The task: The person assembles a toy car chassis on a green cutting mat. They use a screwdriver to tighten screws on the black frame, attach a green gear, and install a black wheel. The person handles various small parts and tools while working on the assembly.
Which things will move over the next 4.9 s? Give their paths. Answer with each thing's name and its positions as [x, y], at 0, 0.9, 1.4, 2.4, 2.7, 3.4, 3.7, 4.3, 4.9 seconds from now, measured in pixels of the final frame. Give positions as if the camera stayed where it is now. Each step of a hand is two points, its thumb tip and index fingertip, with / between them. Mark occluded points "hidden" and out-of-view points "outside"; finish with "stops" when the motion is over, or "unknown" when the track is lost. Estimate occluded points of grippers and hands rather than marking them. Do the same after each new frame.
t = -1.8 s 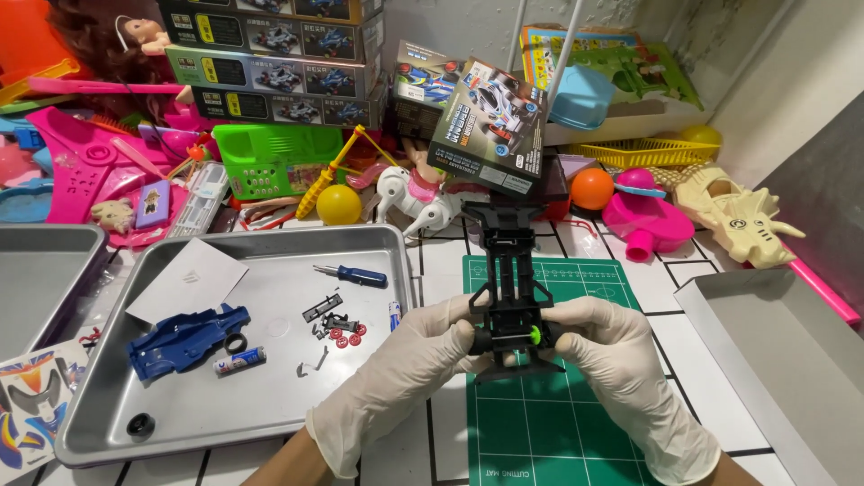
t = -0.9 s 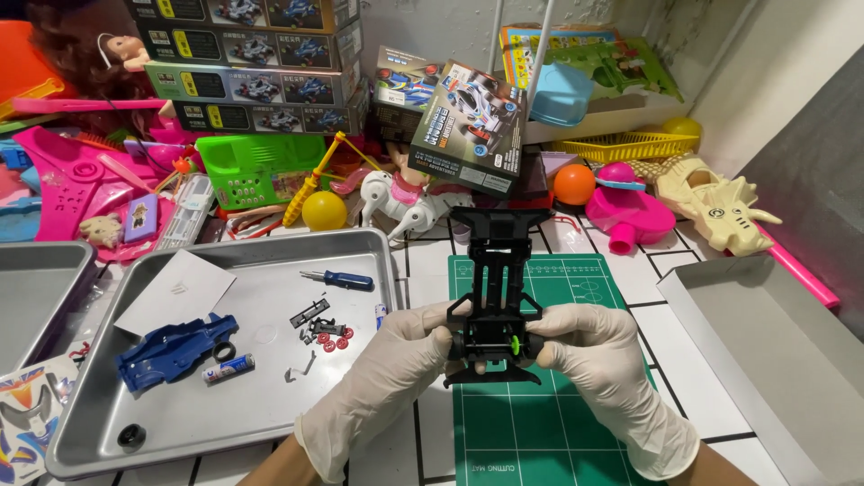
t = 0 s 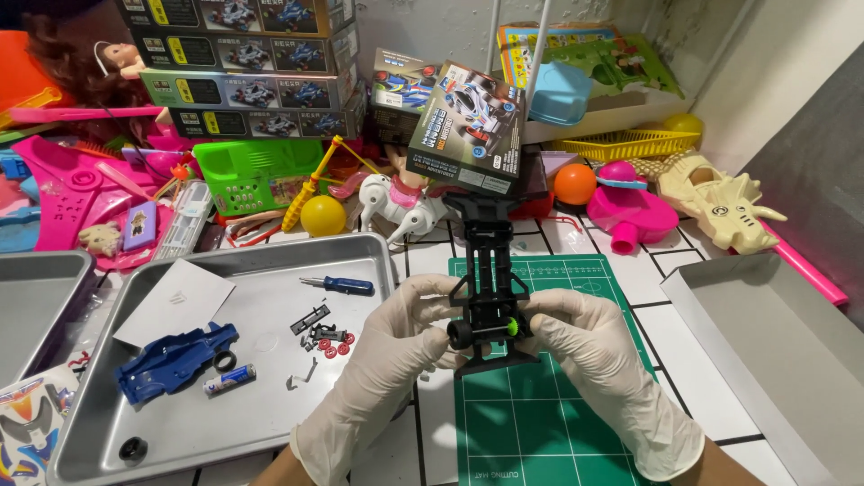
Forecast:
black toy car chassis: [489, 283] [492, 335] [496, 326] [534, 316] [553, 348] [570, 367] [569, 367] [567, 368] [525, 289]
left hand: [445, 338]/[463, 288] [465, 399]/[518, 344] [495, 391]/[522, 339] [460, 323]/[468, 290] [471, 336]/[471, 314] [512, 435]/[495, 316] [513, 434]/[491, 316] [504, 422]/[490, 321] [465, 336]/[451, 290]
right hand: [534, 321]/[520, 303] [547, 380]/[538, 384] [554, 370]/[536, 363] [506, 395]/[501, 284] [495, 414]/[480, 304] [508, 422]/[505, 313] [510, 419]/[507, 315] [516, 423]/[505, 319] [524, 351]/[516, 325]

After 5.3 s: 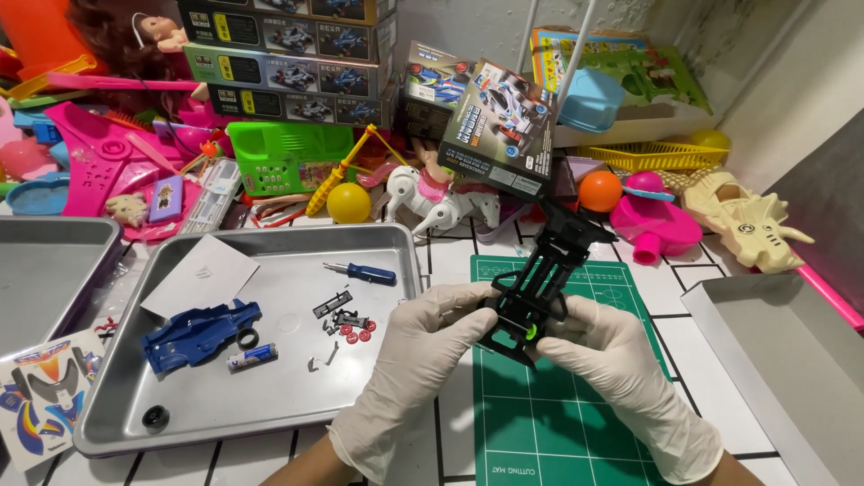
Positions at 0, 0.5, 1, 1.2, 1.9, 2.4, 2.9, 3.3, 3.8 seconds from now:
black toy car chassis: [544, 279] [534, 279] [534, 273] [541, 264] [501, 266] [312, 227] [196, 211] [188, 211] [364, 258]
small metal contact strip: [312, 364] [312, 364] [312, 364] hidden hidden hidden hidden hidden [496, 305]
left hand: [492, 317]/[495, 292] [489, 313]/[491, 289] [475, 294]/[485, 282] [415, 260]/[423, 235] [333, 209]/[374, 202] [310, 207]/[342, 200] [163, 195]/[189, 172] [165, 187]/[194, 169] [353, 224]/[392, 219]
right hand: [540, 348]/[530, 300] [542, 339]/[533, 290] [554, 325]/[553, 277] [566, 316]/[564, 272] [536, 315]/[524, 272] [400, 276]/[384, 262] [308, 347]/[299, 349] [315, 366]/[310, 371] [504, 309]/[495, 294]

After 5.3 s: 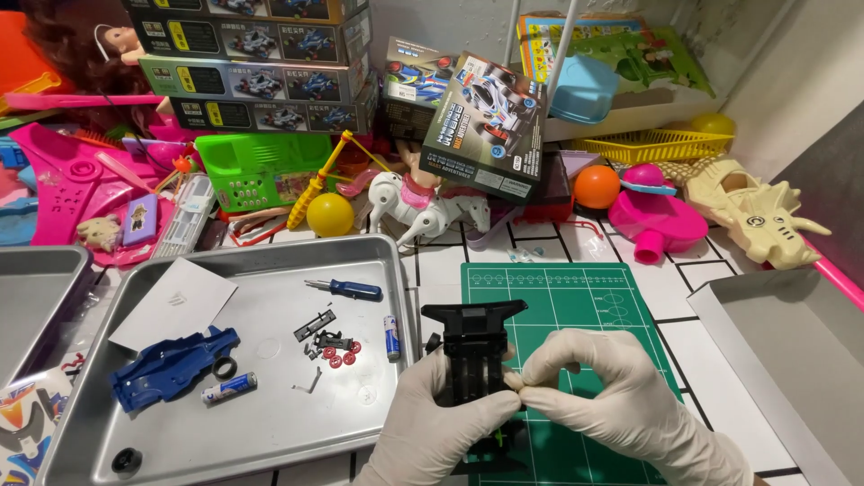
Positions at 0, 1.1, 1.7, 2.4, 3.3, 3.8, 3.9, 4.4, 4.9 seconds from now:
black toy car chassis: [477, 378] [472, 380] [491, 394] [496, 401] [503, 396] [502, 397] [504, 399] [506, 403] [509, 405]
small metal contact strip: [517, 389] [513, 385] hidden hidden [505, 379] [506, 378] [511, 381] [504, 384] [497, 386]
left hand: [521, 394]/[514, 354] [482, 350]/[503, 336] [510, 396]/[478, 396] [493, 361]/[503, 379] [490, 360]/[480, 384] [503, 375]/[485, 390] [505, 395]/[530, 363] [522, 394]/[530, 355] [525, 398]/[531, 358]
right hand: [521, 390]/[528, 384] [517, 391]/[519, 377] [526, 393]/[522, 381] [517, 400]/[513, 388] [518, 410]/[511, 392] [525, 405]/[517, 397] [525, 398]/[517, 398] [527, 377]/[518, 378] [519, 388]/[510, 374]

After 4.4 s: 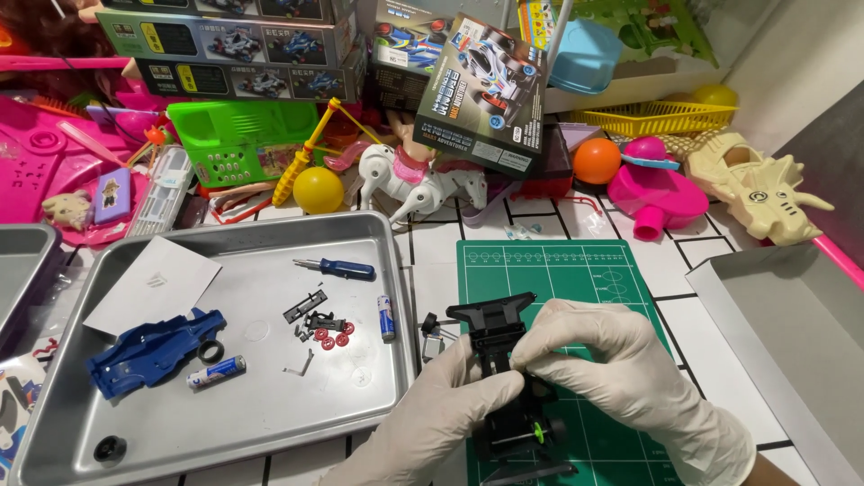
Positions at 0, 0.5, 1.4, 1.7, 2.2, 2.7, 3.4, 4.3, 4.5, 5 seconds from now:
black toy car chassis: [504, 383] [506, 386] [507, 390] [511, 390] [509, 388] [506, 386] [485, 367] stops
left hand: [521, 376]/[528, 335] [524, 379]/[529, 337] [524, 376]/[535, 344] [520, 374]/[537, 342] [506, 355]/[530, 338] [518, 367]/[533, 330] [471, 319]/[478, 374] [471, 329]/[482, 364] [476, 333]/[472, 373] [474, 334]/[469, 372]
right hand: [527, 358]/[517, 360] [519, 370]/[509, 356] [518, 380]/[509, 359] [520, 372]/[514, 359] [526, 365]/[521, 365] [527, 369]/[517, 362] [513, 401]/[504, 404] [503, 393]/[499, 390] [502, 391]/[500, 389] [497, 390]/[493, 394]

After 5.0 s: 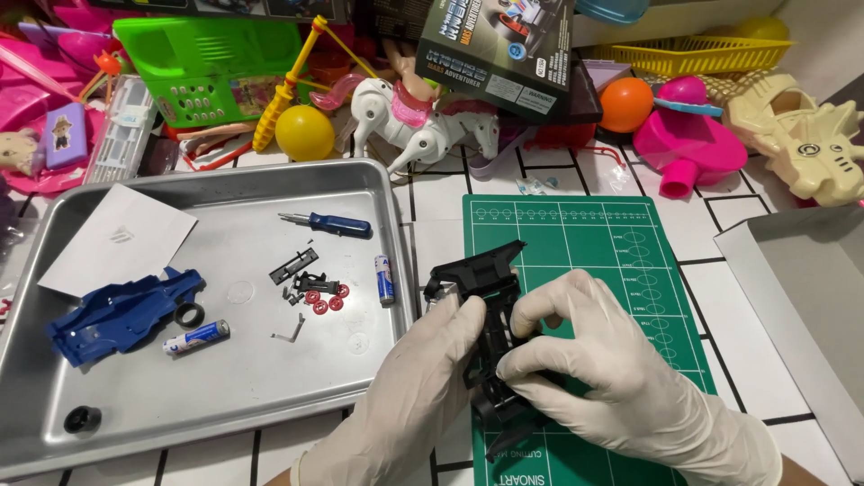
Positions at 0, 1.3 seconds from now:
left hand: [480, 303]/[474, 344] [493, 305]/[510, 327]
right hand: [505, 364]/[502, 370] [509, 381]/[512, 372]

